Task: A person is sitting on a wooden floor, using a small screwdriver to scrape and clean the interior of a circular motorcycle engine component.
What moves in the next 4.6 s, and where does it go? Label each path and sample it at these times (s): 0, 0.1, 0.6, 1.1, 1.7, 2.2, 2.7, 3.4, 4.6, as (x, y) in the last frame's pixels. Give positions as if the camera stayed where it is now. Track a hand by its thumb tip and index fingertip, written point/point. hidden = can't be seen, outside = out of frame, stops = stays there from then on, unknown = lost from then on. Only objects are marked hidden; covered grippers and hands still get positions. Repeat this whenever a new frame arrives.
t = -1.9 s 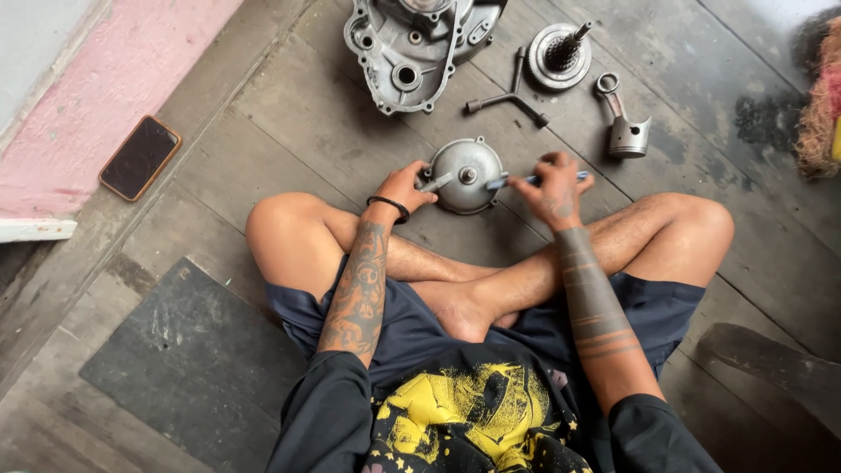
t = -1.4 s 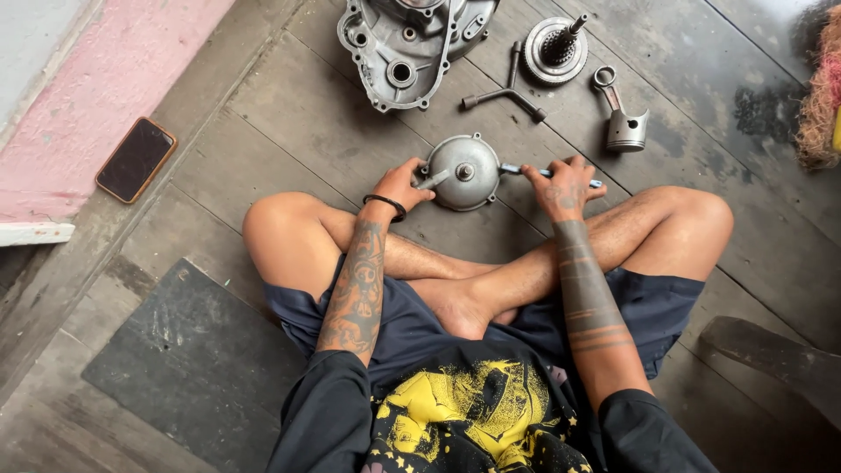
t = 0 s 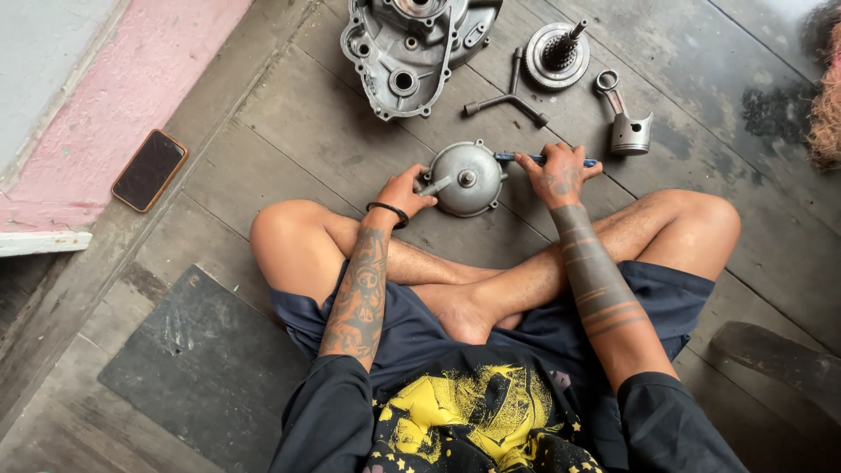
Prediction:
small blue-handled tool: (545, 159) (542, 154) (534, 139) (538, 133) (533, 135) (532, 123) (524, 121) (527, 120) (549, 168)
left hand: (434, 203)/(427, 172) (436, 204)/(429, 173) (443, 199)/(436, 168) (445, 197)/(438, 167) (436, 188)/(439, 156) (431, 169)/(444, 140) (436, 162)/(446, 120) (439, 165)/(440, 123) (434, 177)/(423, 141)
right hand: (516, 155)/(541, 164) (515, 148)/(540, 159) (509, 136)/(534, 142) (512, 130)/(537, 135) (506, 133)/(531, 142) (504, 126)/(526, 127) (491, 127)/(513, 129) (498, 123)/(518, 128) (524, 172)/(540, 171)

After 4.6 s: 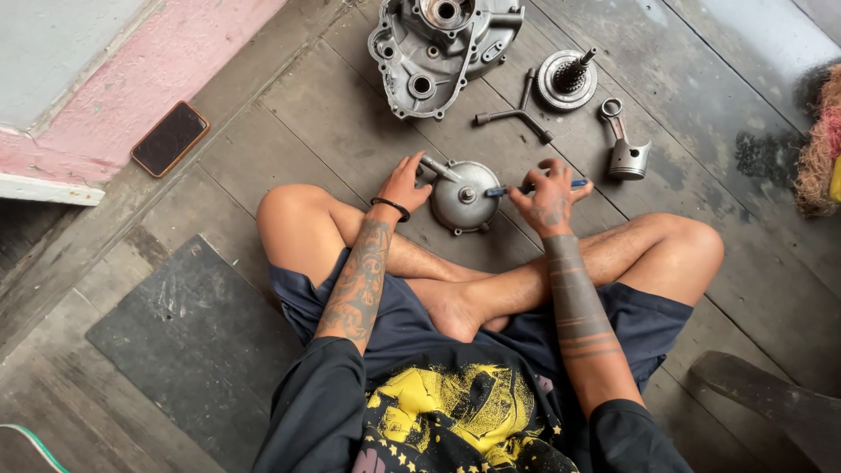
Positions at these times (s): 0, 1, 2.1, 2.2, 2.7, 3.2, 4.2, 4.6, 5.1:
small blue-handled tool: (535, 188) (528, 199) (560, 197) (552, 196) (550, 194) (558, 195) (547, 195) (545, 191) (499, 207)
left hand: (428, 187)/(421, 152) (425, 173)/(426, 162) (430, 180)/(431, 156) (437, 187)/(437, 161) (440, 189)/(430, 176) (434, 199)/(423, 191) (444, 212)/(433, 206) (448, 213)/(435, 200) (447, 213)/(434, 198)
right hand: (512, 190)/(527, 190) (505, 201)/(519, 200) (535, 192)/(551, 194) (523, 191)/(541, 196) (520, 189)/(538, 195) (534, 188)/(548, 194) (522, 192)/(537, 193) (518, 192)/(536, 193) (475, 216)/(493, 213)

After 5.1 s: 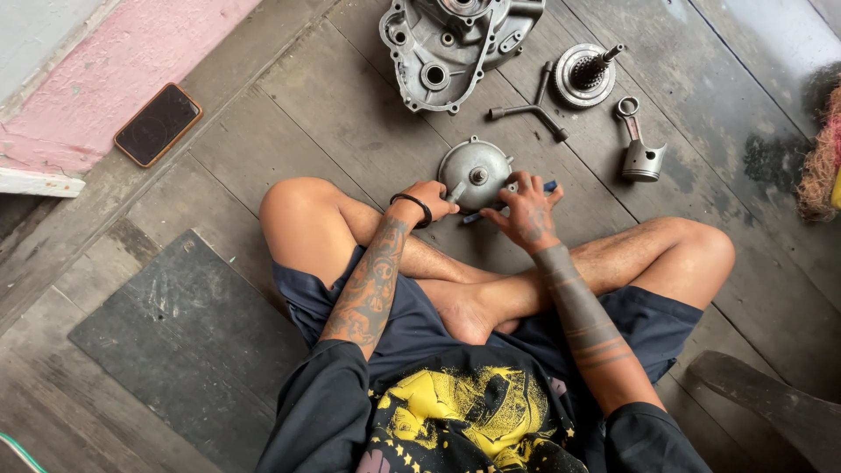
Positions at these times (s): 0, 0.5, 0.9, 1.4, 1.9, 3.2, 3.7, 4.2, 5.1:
small blue-handled tool: (509, 202) (508, 206) (558, 182) (538, 182) (526, 183) (537, 177) (524, 183) (538, 182) (550, 175)
left hand: (458, 210)/(441, 192) (457, 208)/(441, 199) (457, 210)/(441, 213) (456, 212)/(439, 215) (456, 210)/(440, 214) (461, 212)/(444, 213) (460, 212)/(442, 212) (449, 219)/(440, 209) (433, 191)/(452, 157)
right hand: (483, 212)/(503, 208) (482, 211)/(502, 207) (528, 180)/(549, 184) (509, 183)/(530, 184) (495, 189)/(518, 188) (507, 177)/(530, 180) (495, 185)/(518, 186) (508, 184)/(531, 186) (516, 177)/(538, 179)

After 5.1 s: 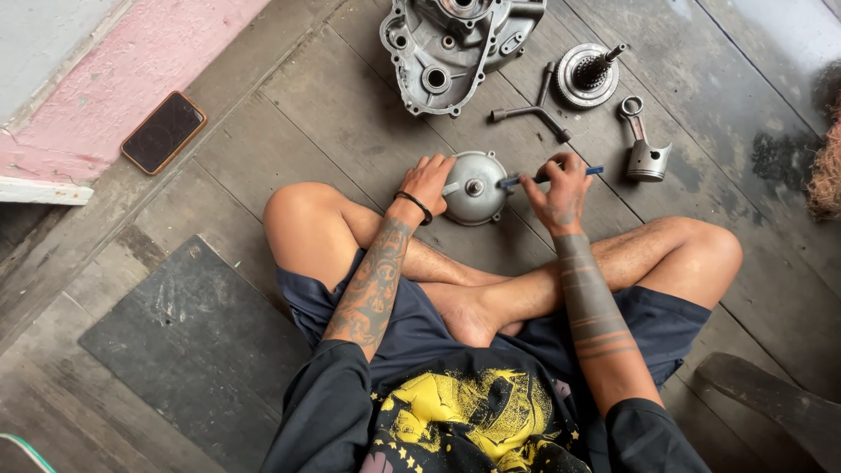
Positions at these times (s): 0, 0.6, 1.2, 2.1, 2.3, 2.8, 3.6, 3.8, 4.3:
small blue-handled tool: (549, 177) (520, 192) (496, 171) (498, 187) (525, 197) (501, 223) (531, 201) (536, 187) (494, 157)
right hand: (516, 180)/(537, 181) (489, 201)/(510, 199) (472, 185)/(486, 181) (469, 184)/(489, 186) (499, 187)/(513, 192) (474, 214)/(489, 216) (500, 204)/(511, 203) (506, 192)/(516, 188) (468, 187)/(475, 182)

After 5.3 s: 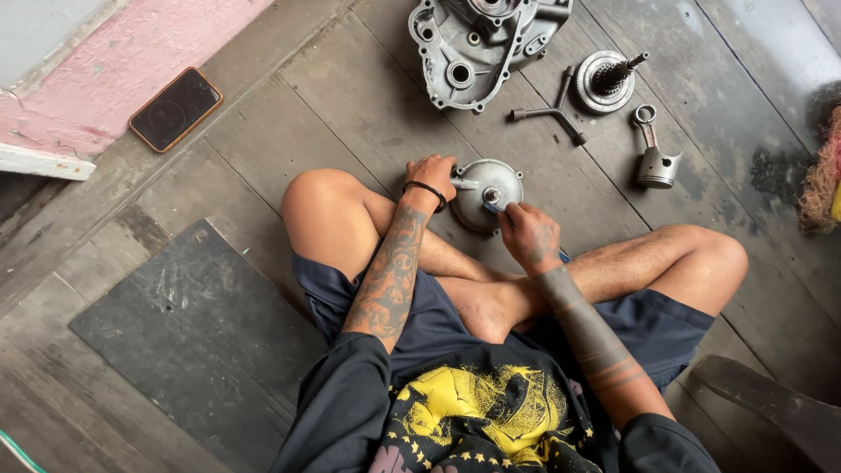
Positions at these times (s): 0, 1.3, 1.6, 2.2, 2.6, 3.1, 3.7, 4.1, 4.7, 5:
round silver engine cover: (488, 194) (483, 192) (483, 191) (480, 190) (480, 188) (477, 183) (475, 182) (479, 183) (475, 180) (474, 178)
small blue-handled tool: (524, 231) (531, 216) (530, 215) (532, 202) (533, 201) (552, 192) (531, 198) (536, 192) stops
left hand: (441, 181)/(454, 164) (438, 183)/(446, 159) (437, 182)/(445, 157) (435, 182)/(442, 157) (440, 182)/(442, 158) (437, 179)/(440, 155) (435, 177)/(438, 152) stops
right hand: (501, 215)/(511, 221) (512, 186)/(521, 206) (511, 186)/(513, 204) (499, 192)/(525, 201) (496, 193)/(524, 197) (521, 182)/(540, 194) (497, 201)/(519, 202) (500, 198)/(523, 199) (505, 199)/(527, 196) (505, 196)/(527, 192)

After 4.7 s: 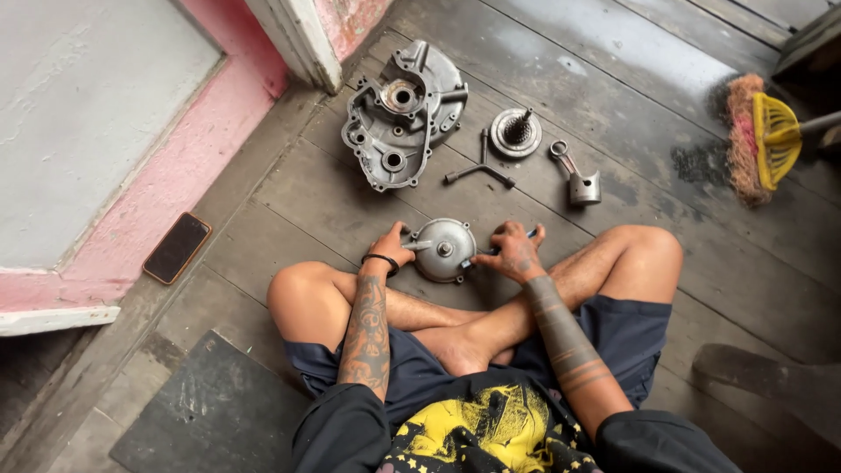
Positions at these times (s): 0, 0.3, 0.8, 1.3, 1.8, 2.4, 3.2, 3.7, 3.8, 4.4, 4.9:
right hand: (474, 260)/(494, 252) (473, 257)/(493, 249) (469, 258)/(488, 248) (474, 249)/(493, 241) (467, 249)/(488, 242) (472, 245)/(495, 242) (477, 241)/(499, 240) (479, 238)/(501, 236) (472, 246)/(496, 242) stops

